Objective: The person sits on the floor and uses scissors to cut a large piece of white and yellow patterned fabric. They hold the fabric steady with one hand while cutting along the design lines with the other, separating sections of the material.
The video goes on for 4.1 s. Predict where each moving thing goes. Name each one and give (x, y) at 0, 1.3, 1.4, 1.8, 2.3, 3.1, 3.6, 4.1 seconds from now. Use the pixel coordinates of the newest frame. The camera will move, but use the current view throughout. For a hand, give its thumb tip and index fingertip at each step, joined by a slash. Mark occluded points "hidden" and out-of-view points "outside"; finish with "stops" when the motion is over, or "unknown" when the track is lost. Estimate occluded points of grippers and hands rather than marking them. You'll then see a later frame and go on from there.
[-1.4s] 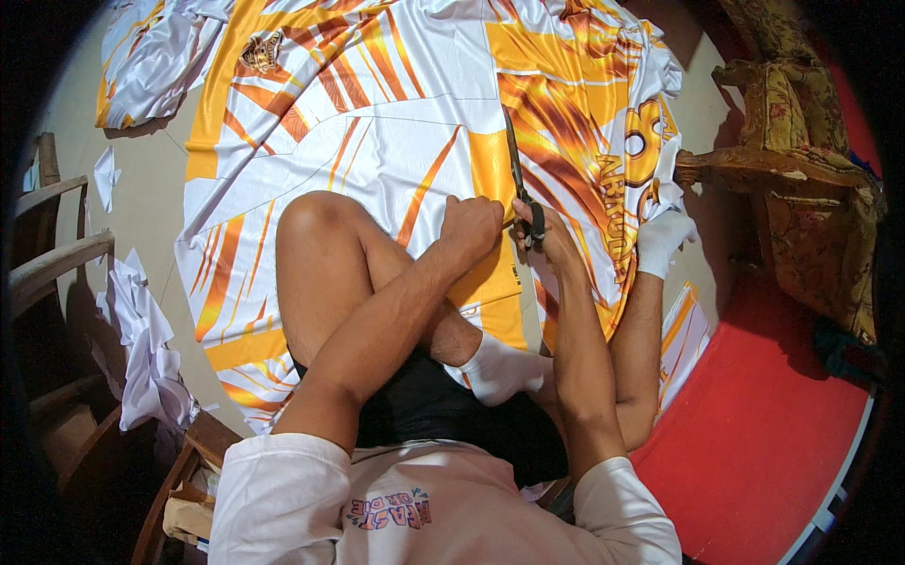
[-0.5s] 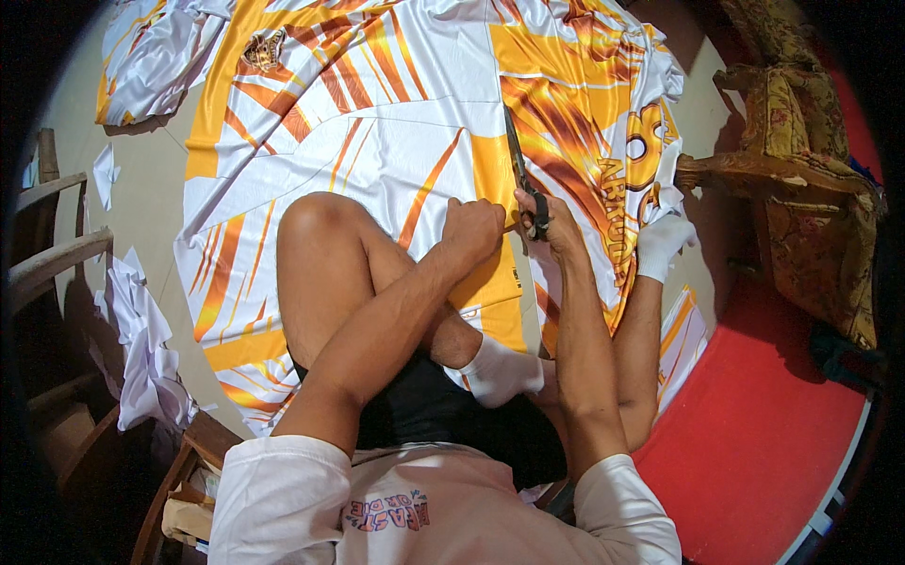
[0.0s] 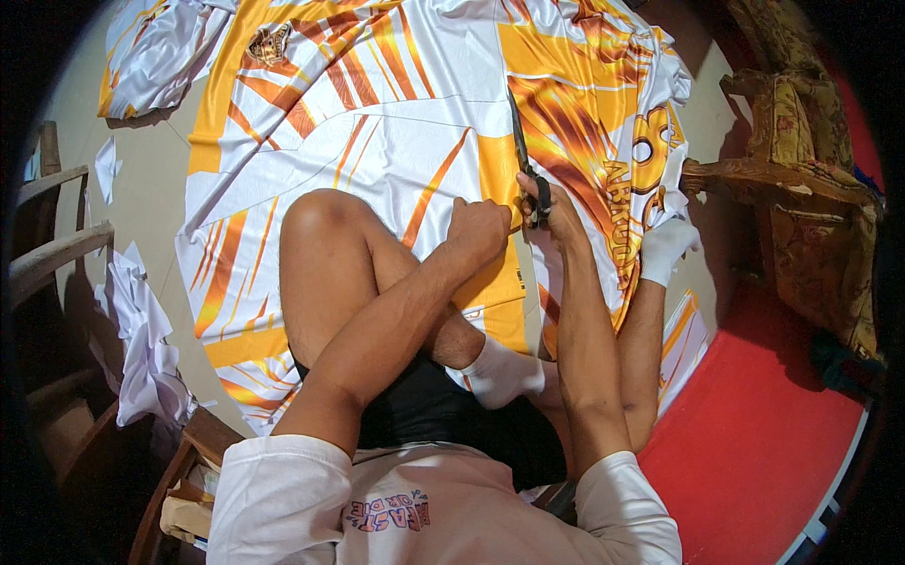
large black scissors: (526, 168) (602, 224) (606, 230) (611, 254) (619, 241) (593, 248) (640, 177) (652, 177)
large white and yellow patterned fabric: (437, 134) (434, 125) (433, 125) (447, 138) (461, 154) (405, 181) (441, 169) (446, 171)
right hand: (520, 173)/(523, 197) (585, 249)/(612, 241) (589, 257)/(615, 247) (600, 286)/(621, 272) (593, 270)/(617, 265) (588, 282)/(606, 271) (623, 197)/(641, 192) (626, 191)/(642, 193)

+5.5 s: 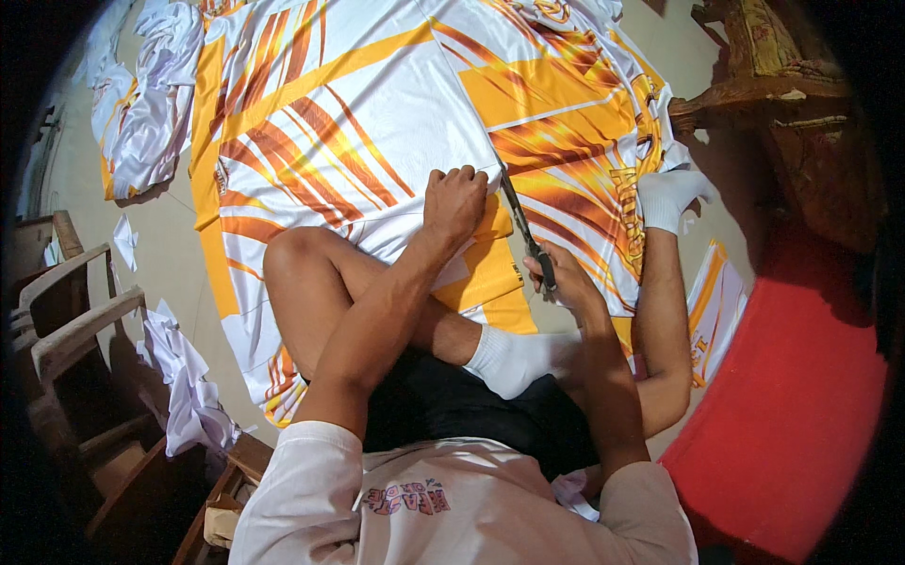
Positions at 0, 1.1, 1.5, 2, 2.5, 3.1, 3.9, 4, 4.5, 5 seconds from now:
large black scissors: (525, 230) (520, 209) (523, 207) (520, 210) (519, 210) (511, 186) (507, 166) (504, 168) (499, 152) (496, 152)
large white and yellow patterned fabric: (431, 141) (423, 150) (422, 153) (422, 153) (419, 152) (417, 154) (417, 150) stops
right hand: (523, 258)/(533, 266) (520, 231)/(530, 241) (521, 229)/(529, 239) (515, 233)/(530, 241) (517, 229)/(529, 238) (511, 204)/(527, 223) (505, 182)/(524, 199) (501, 187)/(520, 200) (497, 167)/(511, 185) (490, 166)/(511, 180)

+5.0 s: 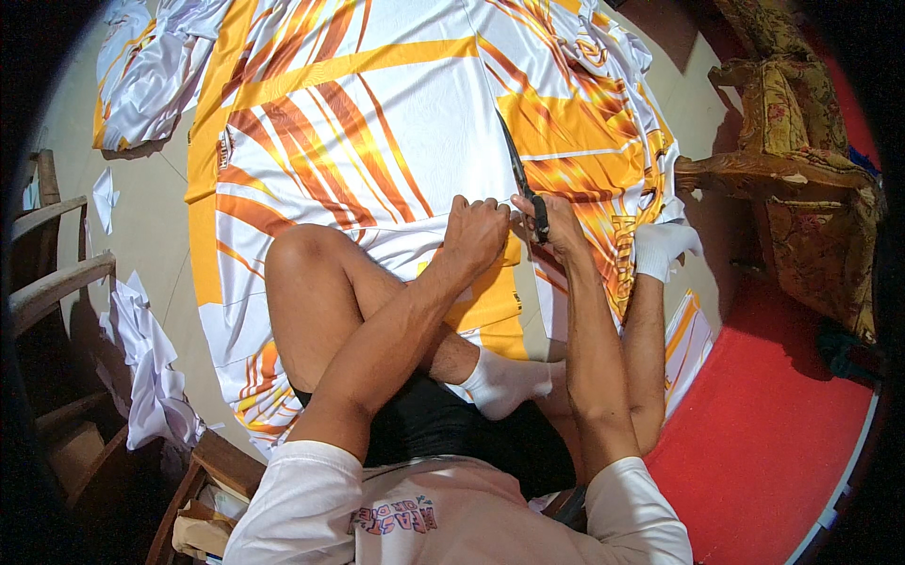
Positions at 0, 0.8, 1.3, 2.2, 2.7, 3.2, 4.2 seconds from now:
large black scissors: (522, 185) (518, 162) (516, 151) (512, 133) (510, 126) (575, 166) (610, 224)
left hand: (501, 225)/(495, 223) (496, 225)/(497, 224) (500, 227)/(495, 224) (509, 227)/(498, 227) (500, 230)/(499, 228) (375, 122)/(355, 109) (272, 313)/(253, 305)
right hand: (514, 198)/(530, 214) (510, 171)/(524, 195) (511, 159)/(519, 185) (505, 144)/(518, 171) (503, 136)/(518, 160) (564, 172)/(575, 187) (606, 262)/(626, 245)

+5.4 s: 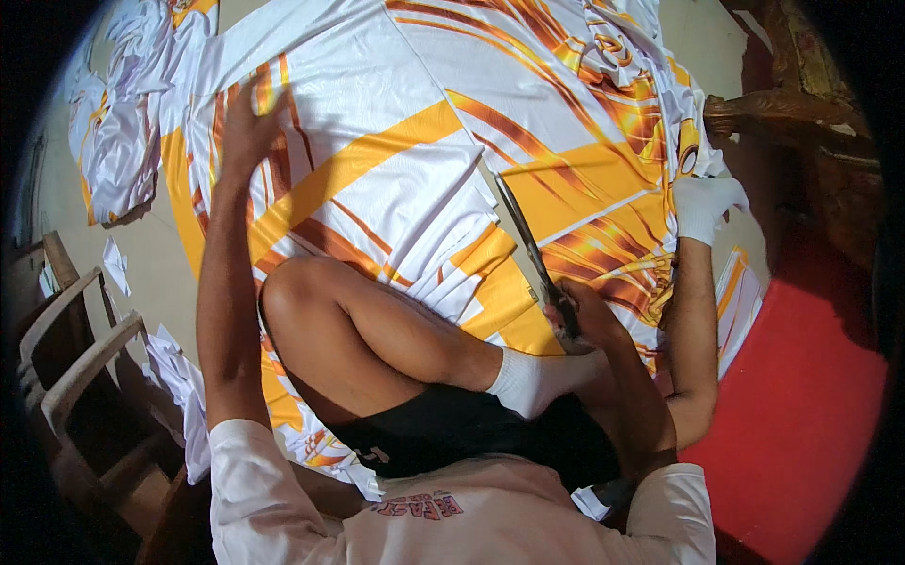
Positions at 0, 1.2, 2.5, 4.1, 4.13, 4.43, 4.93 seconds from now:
large black scissors: (536, 258) (517, 228) (512, 209) (504, 189) (502, 188) (495, 169) (494, 167)
large white and yellow patterned fabric: (445, 191) (422, 170) stops
left hand: (291, 95)/(267, 76) (463, 209)/(458, 205) (472, 213)/(466, 209) (478, 213)/(475, 212) stops
right hand: (541, 314)/(550, 305) (522, 254)/(532, 263) (511, 237)/(531, 245) (500, 215)/(523, 230) (500, 213)/(522, 230) (494, 193)/(516, 213) (491, 194)/(515, 209)

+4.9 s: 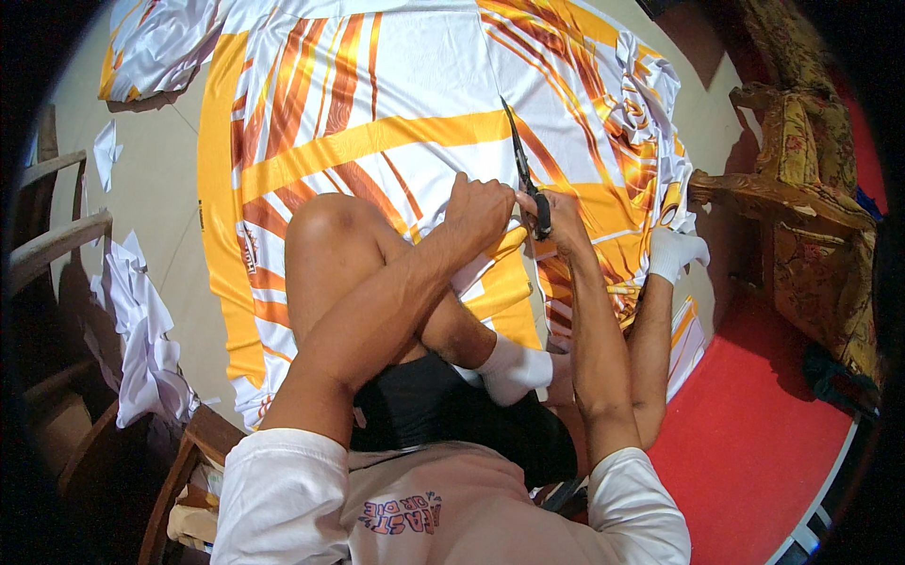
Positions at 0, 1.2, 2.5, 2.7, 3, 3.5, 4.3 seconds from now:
large black scissors: (525, 174) (521, 141) (517, 127) (516, 120) (514, 115) (512, 120) (508, 110)
left hand: (500, 208)/(497, 207) (500, 209)/(496, 209) (499, 210)/(495, 209) (499, 212)/(495, 210) (496, 208)/(493, 209) (495, 214)/(492, 210) (436, 120)/(375, 50)
right hand: (518, 194)/(530, 214) (516, 155)/(524, 184) (509, 136)/(519, 159) (516, 131)/(518, 156) (513, 126)/(518, 153) (502, 131)/(515, 156) (499, 121)/(508, 147)

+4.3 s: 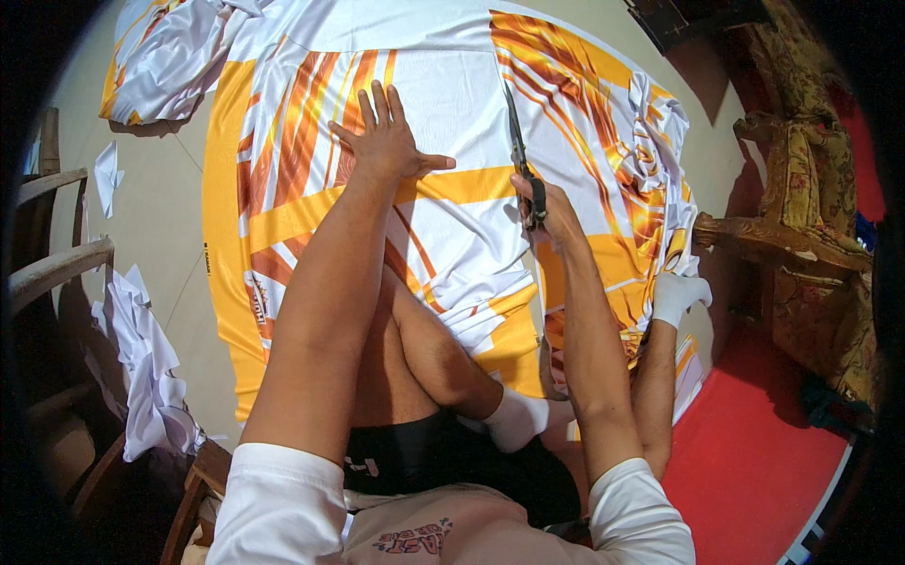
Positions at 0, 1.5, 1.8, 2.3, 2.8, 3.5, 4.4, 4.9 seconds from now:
large black scissors: (523, 162) (522, 150) (519, 134) (519, 133) (516, 114) (512, 101) (511, 88) (523, 117)
right hand: (515, 174)/(521, 199) (515, 166)/(526, 189) (520, 143)/(524, 177) (515, 137)/(522, 165) (511, 125)/(524, 158) (507, 112)/(519, 144) (508, 98)/(517, 118) (526, 124)/(531, 148)

